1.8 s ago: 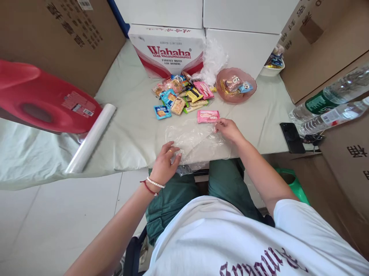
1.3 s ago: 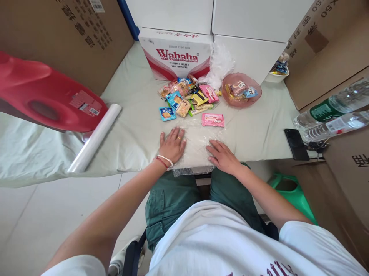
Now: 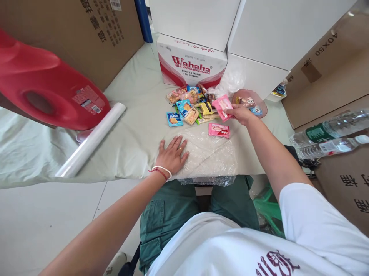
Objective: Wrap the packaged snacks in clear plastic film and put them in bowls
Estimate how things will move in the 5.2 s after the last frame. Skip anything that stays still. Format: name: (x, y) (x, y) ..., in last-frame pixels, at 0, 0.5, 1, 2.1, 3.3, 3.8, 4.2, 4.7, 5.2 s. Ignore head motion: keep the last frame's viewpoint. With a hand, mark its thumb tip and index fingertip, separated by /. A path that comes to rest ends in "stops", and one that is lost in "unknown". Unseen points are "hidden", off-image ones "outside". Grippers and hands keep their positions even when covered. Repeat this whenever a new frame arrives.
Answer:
clear plastic film sheet: (206, 157) (206, 157) (206, 157) (206, 157) (206, 157) (206, 157) (207, 157) (204, 150) (206, 154)
pink snack packet: (219, 130) (219, 135) (238, 130) hidden (237, 131) stops
pink snack packet: (223, 107) (219, 131) (239, 126) hidden (239, 128) stops
brown snack packet: (203, 90) (203, 90) (203, 90) (201, 86) (208, 150) (207, 154) stops
left hand: (187, 152)/(187, 140) (187, 152)/(187, 140) (187, 152)/(187, 140) (186, 152)/(186, 140) (187, 152)/(187, 140) (179, 164)/(189, 153) (184, 174)/(188, 167) (177, 141)/(173, 138) (198, 160)/(203, 155)
right hand: (219, 113)/(222, 113) (220, 135)/(223, 131) (238, 130)/(243, 126) (201, 77)/(205, 80) (211, 154)/(203, 147) (226, 182)/(221, 171) (228, 167)/(224, 169) (231, 142)/(230, 143) (207, 136)/(204, 136)

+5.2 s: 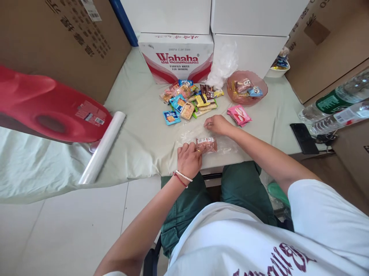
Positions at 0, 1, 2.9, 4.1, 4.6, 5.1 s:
clear plastic film sheet: (208, 146) (217, 144) hidden hidden hidden hidden
brown snack packet: (206, 145) (215, 151) (241, 87) (247, 95) stops
left hand: (200, 153)/(204, 147) (215, 148)/(216, 145) (178, 159)/(180, 152) (207, 152)/(202, 154) (195, 151)/(189, 155) (186, 149)/(181, 155)
right hand: (206, 128)/(203, 128) (215, 158)/(207, 156) (237, 80)/(239, 82) (226, 152)/(228, 156) (232, 150)/(232, 150) (234, 144)/(233, 147)

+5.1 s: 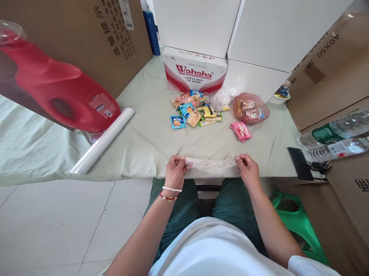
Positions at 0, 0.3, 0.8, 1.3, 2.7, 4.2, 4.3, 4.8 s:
clear plastic film sheet: (212, 165) (206, 165) (221, 164) (221, 164) (214, 177) (208, 167) (207, 159) (202, 154)
left hand: (188, 155)/(182, 160) (188, 154)/(181, 159) (217, 167)/(213, 157) (217, 169)/(209, 157) (204, 160)/(201, 166) (191, 144)/(190, 137) (190, 138)/(189, 133) (184, 136)/(185, 142)
right hand: (235, 157)/(234, 160) (222, 162)/(222, 160) (234, 156)/(233, 156) (236, 156)/(237, 155) (221, 166)/(220, 159) (221, 151)/(220, 148) (220, 143)/(224, 141) (218, 138)/(221, 139)

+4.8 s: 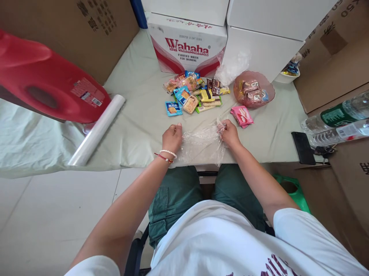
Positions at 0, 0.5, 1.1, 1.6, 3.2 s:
clear plastic film sheet: (200, 142) (213, 146) (203, 139) (209, 141) (214, 139)
left hand: (180, 124)/(182, 131) (211, 137)/(207, 134) (177, 111)/(176, 114) (197, 142)/(197, 130) (197, 143)/(197, 131)
right hand: (217, 125)/(220, 125) (220, 127)/(223, 128) (221, 127)/(223, 128) (224, 128)/(227, 129) (252, 68)/(259, 64)

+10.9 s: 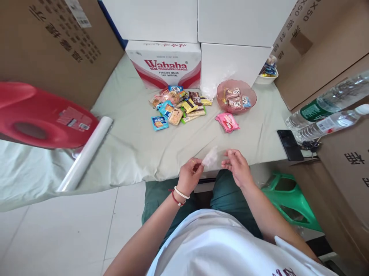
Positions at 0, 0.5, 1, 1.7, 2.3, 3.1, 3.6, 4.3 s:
clear plastic film sheet: (210, 159) (202, 166) (207, 171) (217, 172) (203, 158) (201, 169) (196, 157) (194, 141)
left hand: (206, 164)/(205, 167) (189, 171)/(186, 170) (190, 178)/(193, 164) (202, 183)/(200, 180) (183, 175)/(184, 176) (196, 167)/(193, 168) (177, 155)/(179, 164) (184, 150)/(177, 145)
right hand: (227, 150)/(224, 153) (214, 162)/(218, 164) (221, 167)/(223, 167) (234, 161)/(236, 163) (227, 146)/(228, 147) (203, 164)/(202, 165) (208, 147)/(209, 151) (209, 143)/(209, 147)

